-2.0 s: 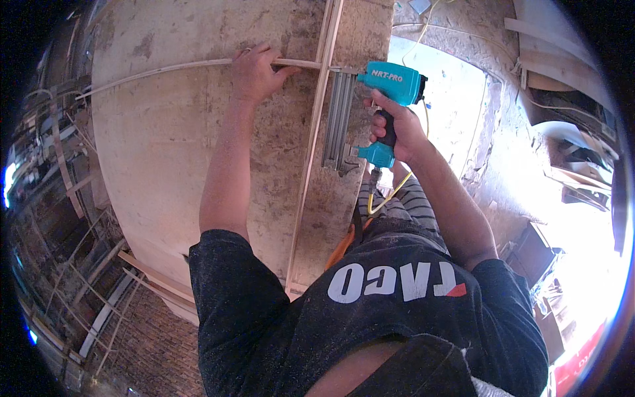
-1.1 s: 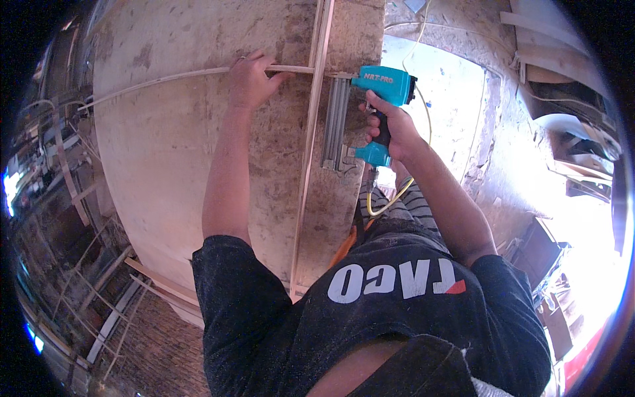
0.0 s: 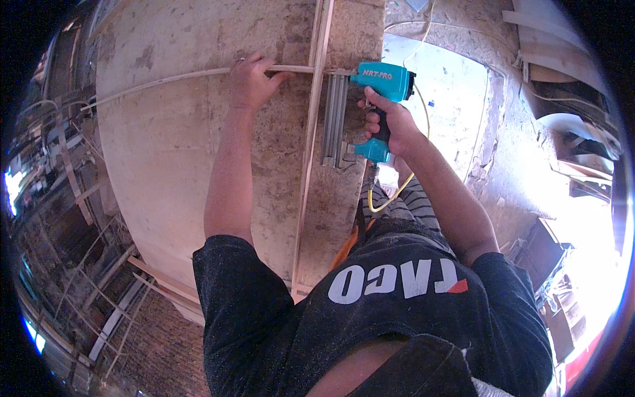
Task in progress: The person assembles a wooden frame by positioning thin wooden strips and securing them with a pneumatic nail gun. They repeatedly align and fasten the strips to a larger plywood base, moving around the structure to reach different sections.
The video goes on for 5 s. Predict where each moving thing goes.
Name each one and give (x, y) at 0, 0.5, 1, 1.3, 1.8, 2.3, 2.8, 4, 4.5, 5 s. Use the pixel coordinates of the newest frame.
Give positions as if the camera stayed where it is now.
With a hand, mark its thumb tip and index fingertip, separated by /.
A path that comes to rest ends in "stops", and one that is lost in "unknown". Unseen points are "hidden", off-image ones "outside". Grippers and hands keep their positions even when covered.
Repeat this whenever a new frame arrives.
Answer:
teal pneumatic nail gun: (370, 109) (370, 108) (391, 104) (514, 113) (514, 110) (503, 74) (501, 86) (497, 99) (501, 86) (510, 65)
short wooden spacer strip: (317, 18) (317, 18) (317, 18) (317, 18) (317, 18) outside outside outside stops
left hand: (289, 74)/(272, 63) (288, 73)/(271, 63) (282, 74)/(270, 60) (287, 51)/(278, 44) (323, 3)/(315, 21) (312, 5)/(307, 25) (310, 8)/(303, 21) (307, 18)/(297, 23) (306, 14)/(299, 26) (307, 30)/(299, 37)
right hand: (367, 91)/(365, 106) (367, 91)/(364, 106) (391, 86)/(390, 99) (504, 103)/(508, 115) (502, 113)/(507, 116) (493, 79)/(496, 77) (492, 90)/(496, 90) (488, 104)/(490, 103) (493, 91)/(495, 89) (502, 65)/(502, 66)

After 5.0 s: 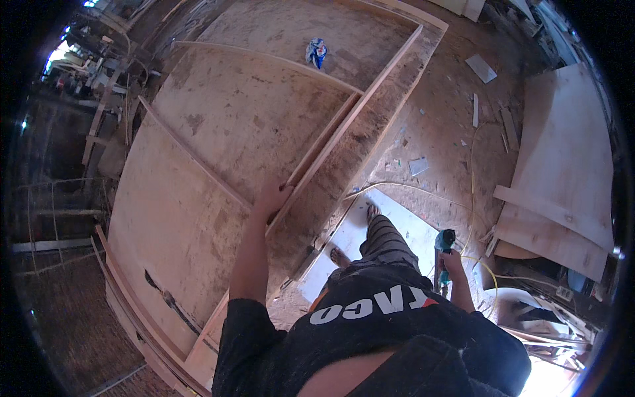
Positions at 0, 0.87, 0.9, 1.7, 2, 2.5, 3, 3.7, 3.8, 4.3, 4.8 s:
teal pneumatic nail gun: (443, 256) (385, 53) stops
short wooden spacer strip: (316, 149) (321, 164) (321, 166) (316, 165) (313, 166) (315, 162) (315, 162) (297, 135) (302, 151) (275, 239) (196, 270)
left hand: (291, 188)/(286, 187) (278, 223)/(270, 223) (280, 225)/(271, 226) (304, 203)/(286, 208) (304, 201)/(286, 206) (300, 201)/(287, 207) (300, 201)/(288, 206) (300, 202)/(284, 210) (303, 209)/(291, 216) (303, 272)/(302, 275) (329, 331)/(331, 334)
right hand: (441, 253)/(441, 253) (386, 62)/(375, 49) (382, 66)/(372, 52) (322, 152)/(326, 143) (322, 154)/(325, 144) (321, 153)/(327, 143) (323, 149)/(326, 139) (332, 125)/(334, 125) (337, 140)/(337, 138) (300, 231)/(299, 226) (211, 265)/(202, 261)

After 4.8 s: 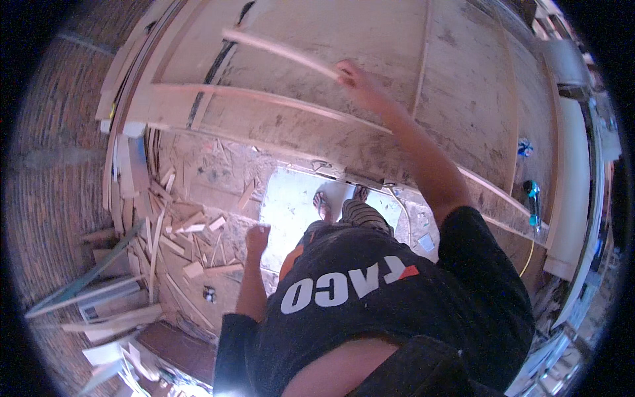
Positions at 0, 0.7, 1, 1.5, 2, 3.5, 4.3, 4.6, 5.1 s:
teal pneumatic nail gun: (533, 202) (533, 202) (533, 202) (533, 202) (533, 202) (530, 201) (489, 157) (461, 144) (465, 151)
short wooden spacer strip: (313, 63) (333, 109) (332, 113) (333, 111) (330, 111) (322, 107) stops
left hand: (272, 226)/(266, 229) (273, 238)/(271, 238) (278, 227)/(276, 229) (284, 240)/(281, 242) (284, 224)/(282, 225) (354, 224)/(347, 231) (292, 226)/(284, 231) (229, 173)/(225, 174) (232, 110)/(226, 106)
right hand: (342, 82)/(340, 69) (334, 114)/(329, 108) (331, 119)/(331, 112) (330, 125)/(334, 114) (346, 129)/(346, 111) (523, 207)/(531, 203) (484, 169)/(494, 169) (459, 155)/(471, 152) (457, 155)/(470, 145)

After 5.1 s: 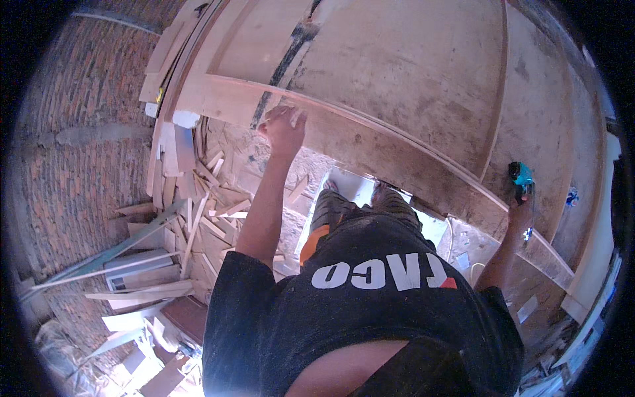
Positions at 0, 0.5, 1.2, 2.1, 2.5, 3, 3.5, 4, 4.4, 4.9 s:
teal pneumatic nail gun: (523, 194) (524, 198) (524, 198) (524, 198) (533, 208) (526, 199) stops
short wooden spacer strip: (395, 129) (394, 129) (412, 139) hidden hidden hidden hidden hidden hidden hidden
long thin wooden strip: (602, 232) (602, 232) (602, 232) (602, 232) (602, 232) (602, 232) (602, 226) (600, 241) (608, 255) (570, 77)
left hand: (305, 116)/(297, 110) (332, 109)/(326, 107) (328, 103)/(325, 98) (500, 191)/(506, 180) (541, 234)/(547, 226) (470, 222)/(474, 212) (356, 291)/(345, 289) (357, 284)/(343, 283) (322, 266)/(313, 266) (295, 234)/(291, 235)
right hand: (515, 194)/(528, 188) (494, 230)/(506, 230) (445, 252)/(458, 254) (447, 334)/(450, 337) (466, 339)/(466, 341) (561, 293)/(568, 293) (565, 282)/(571, 279) (558, 292)/(561, 291) (550, 287)/(551, 283) (532, 144)/(535, 131)

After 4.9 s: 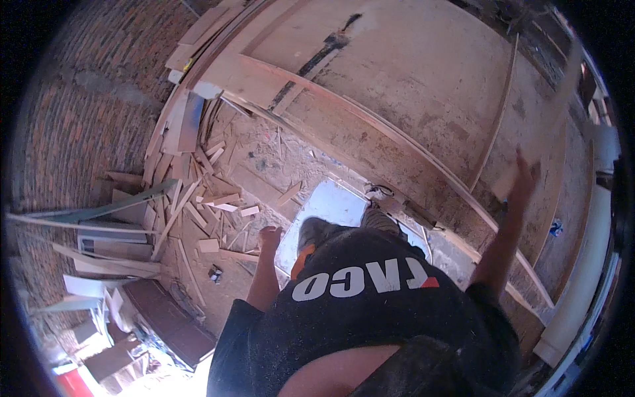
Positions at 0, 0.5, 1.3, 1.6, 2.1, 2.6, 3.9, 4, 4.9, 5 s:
teal pneumatic nail gun: (513, 220) (513, 220) (513, 220) (513, 220) (513, 220) (513, 220) (415, 275) (385, 264) (322, 148) (319, 140)
long thin wooden strip: (561, 104) (413, 43) (375, 40) (374, 37) (374, 33) (390, 15) (390, 15) (390, 15) (381, 27) (379, 27)
left hand: (284, 224)/(279, 225) (280, 103)/(280, 99) (295, 80)/(297, 76) (299, 80)/(301, 77) (303, 78)/(303, 74) (313, 79)/(314, 72) (368, 77)/(383, 61) (367, 81)/(384, 66) (361, 95)/(373, 99) (362, 94)/(372, 98)
right hand: (523, 162)/(527, 153) (401, 74)/(411, 73) (378, 88)/(387, 86) (376, 89)/(387, 88) (370, 92)/(384, 90) (465, 185)/(474, 192) (408, 277)/(424, 305) (376, 264)/(389, 294) (316, 147)/(317, 149) (320, 139)/(321, 141)

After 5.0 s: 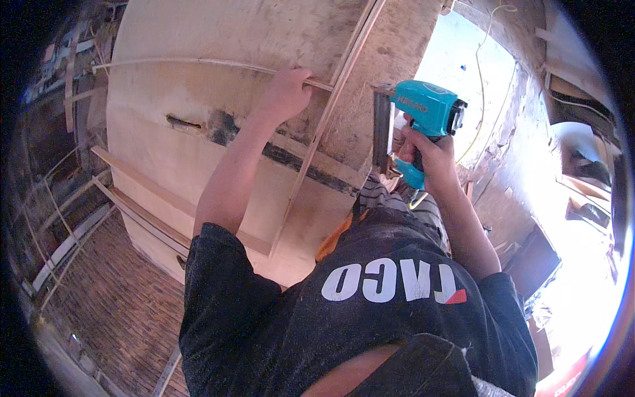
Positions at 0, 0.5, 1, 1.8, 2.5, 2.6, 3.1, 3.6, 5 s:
teal pneumatic nail gun: (415, 131) (383, 138) (379, 137) stops
long thin wooden strip: (208, 62) (216, 63) (226, 60) (229, 57) (227, 63) (227, 61) (226, 58) stops
left hand: (309, 89)/(309, 75) (332, 88)/(310, 78) (332, 88)/(307, 78) (330, 84)/(311, 76) (328, 90)/(309, 80) (329, 88)/(309, 78) stops
right hand: (407, 132)/(407, 130) (381, 124)/(376, 129) (377, 125)/(373, 129) (377, 122)/(369, 132) stops

